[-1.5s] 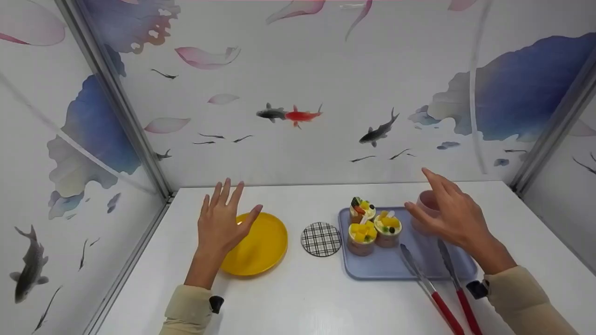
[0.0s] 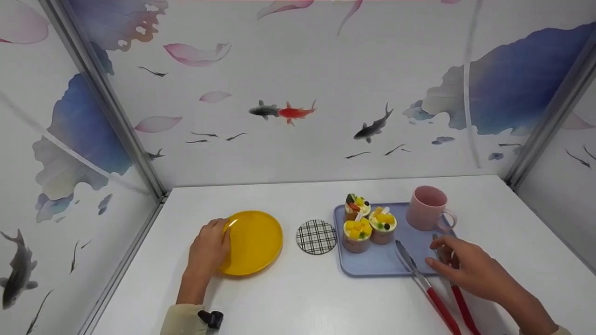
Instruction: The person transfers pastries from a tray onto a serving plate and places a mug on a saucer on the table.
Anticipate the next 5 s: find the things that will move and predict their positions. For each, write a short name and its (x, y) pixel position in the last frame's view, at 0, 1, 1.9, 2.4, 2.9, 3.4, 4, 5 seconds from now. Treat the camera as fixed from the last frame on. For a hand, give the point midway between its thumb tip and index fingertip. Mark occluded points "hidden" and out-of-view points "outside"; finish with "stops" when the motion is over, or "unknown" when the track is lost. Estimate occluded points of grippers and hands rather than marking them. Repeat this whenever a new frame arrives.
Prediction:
metal tongs with red handles: (440, 289) (440, 288) (437, 277) (432, 270) (428, 262) (425, 257) (425, 257) (418, 249)
left hand: (236, 226) (225, 232) (222, 237) stops
right hand: (430, 258) (436, 274) (432, 272) (428, 267) (423, 261) (420, 253) (425, 261) (414, 251)

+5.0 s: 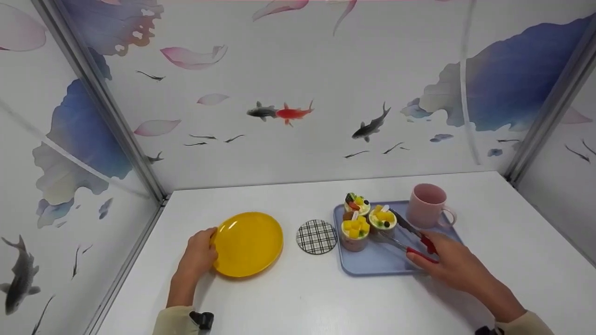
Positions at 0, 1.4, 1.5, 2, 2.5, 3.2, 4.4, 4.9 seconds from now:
metal tongs with red handles: (418, 247) (417, 245) (417, 244) (420, 239) (421, 234) (420, 231) (397, 234) (383, 236)
cupcake with orange slices and blueberry: (383, 222) (383, 221) (384, 220) (386, 214) (389, 206) (388, 201) (362, 204) (349, 208)
right hand: (414, 249) (416, 248) (416, 247) (420, 244) (422, 239) (421, 235) (396, 237) (384, 239)

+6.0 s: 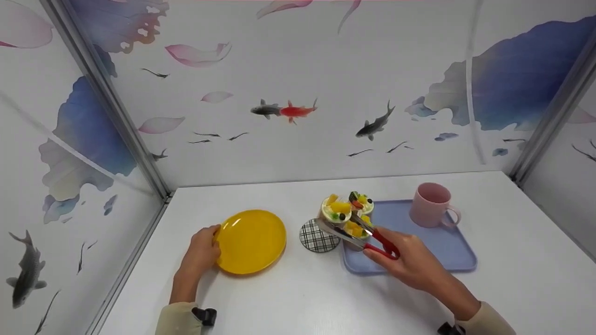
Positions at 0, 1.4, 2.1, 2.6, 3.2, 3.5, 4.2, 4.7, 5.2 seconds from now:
metal tongs with red handles: (371, 239) (337, 244) (325, 244) (317, 244) (309, 247) (304, 248) (304, 249) (301, 250) (296, 250)
cupcake with orange slices and blueberry: (335, 214) (303, 223) (290, 225) (285, 225) (276, 229) (272, 232) (270, 234) (268, 234) (263, 234)
right hand: (370, 241) (338, 248) (325, 248) (318, 248) (310, 253) (307, 256) (306, 258) (304, 257) (300, 256)

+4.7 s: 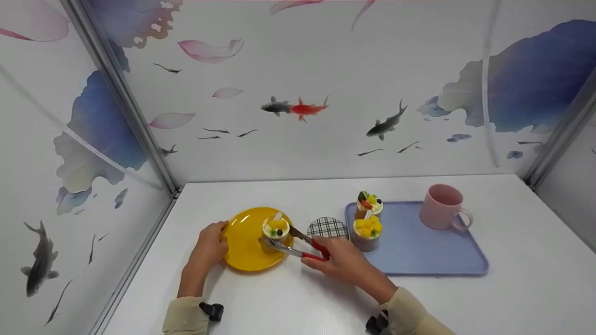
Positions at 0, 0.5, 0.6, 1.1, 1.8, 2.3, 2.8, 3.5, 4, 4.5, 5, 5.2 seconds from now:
metal tongs with red handles: (308, 248) (303, 248) (305, 248) (310, 248) (299, 240) (296, 239) (301, 242) (314, 244) (323, 248) (331, 250) (336, 248) (342, 247)
cupcake with orange slices and blueberry: (276, 232) (271, 232) (271, 232) (271, 230) (262, 222) (258, 220) stops
right hand: (311, 256) (307, 254) (308, 256) (312, 253) (302, 244) (298, 242) (305, 244) (318, 250) (325, 250) (333, 252) (338, 251) (343, 249)

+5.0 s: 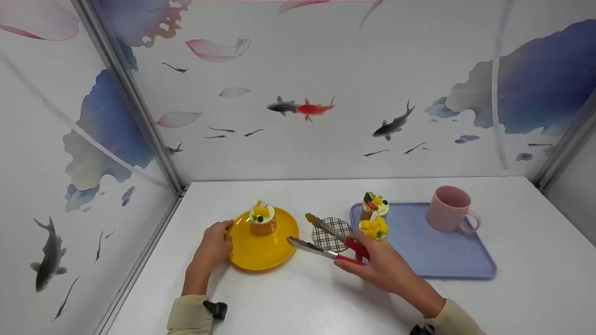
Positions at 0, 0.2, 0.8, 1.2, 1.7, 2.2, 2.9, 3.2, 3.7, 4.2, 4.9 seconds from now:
metal tongs with red handles: (342, 249) (347, 248) (367, 243) (385, 240) (401, 238) (409, 242) (415, 248) (417, 248) (418, 252) (411, 251) (408, 250)
right hand: (344, 252) (348, 250) (369, 245) (386, 242) (403, 240) (411, 245) (416, 251) (418, 250) (419, 255) (412, 254) (408, 254)

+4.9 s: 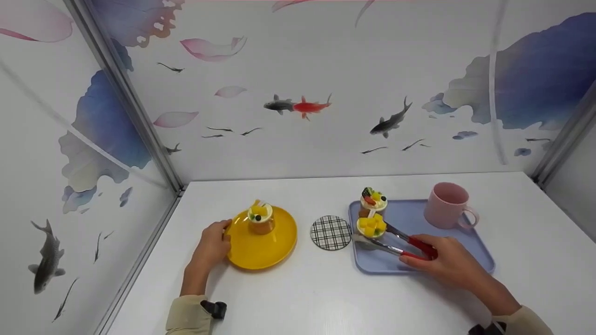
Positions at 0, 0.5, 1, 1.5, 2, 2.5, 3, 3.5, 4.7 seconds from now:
metal tongs with red handles: (406, 247) (406, 247) (406, 246) (406, 246) (404, 245) (402, 244) (397, 243) (386, 241) (367, 240)
cupcake with yellow mango cubes: (371, 232) (371, 231) (370, 231) (369, 230) (367, 228) (365, 228) (361, 227) (351, 225) (331, 226)
right hand: (407, 251) (407, 251) (406, 250) (407, 249) (406, 248) (403, 246) (398, 246) (389, 243) (369, 243)

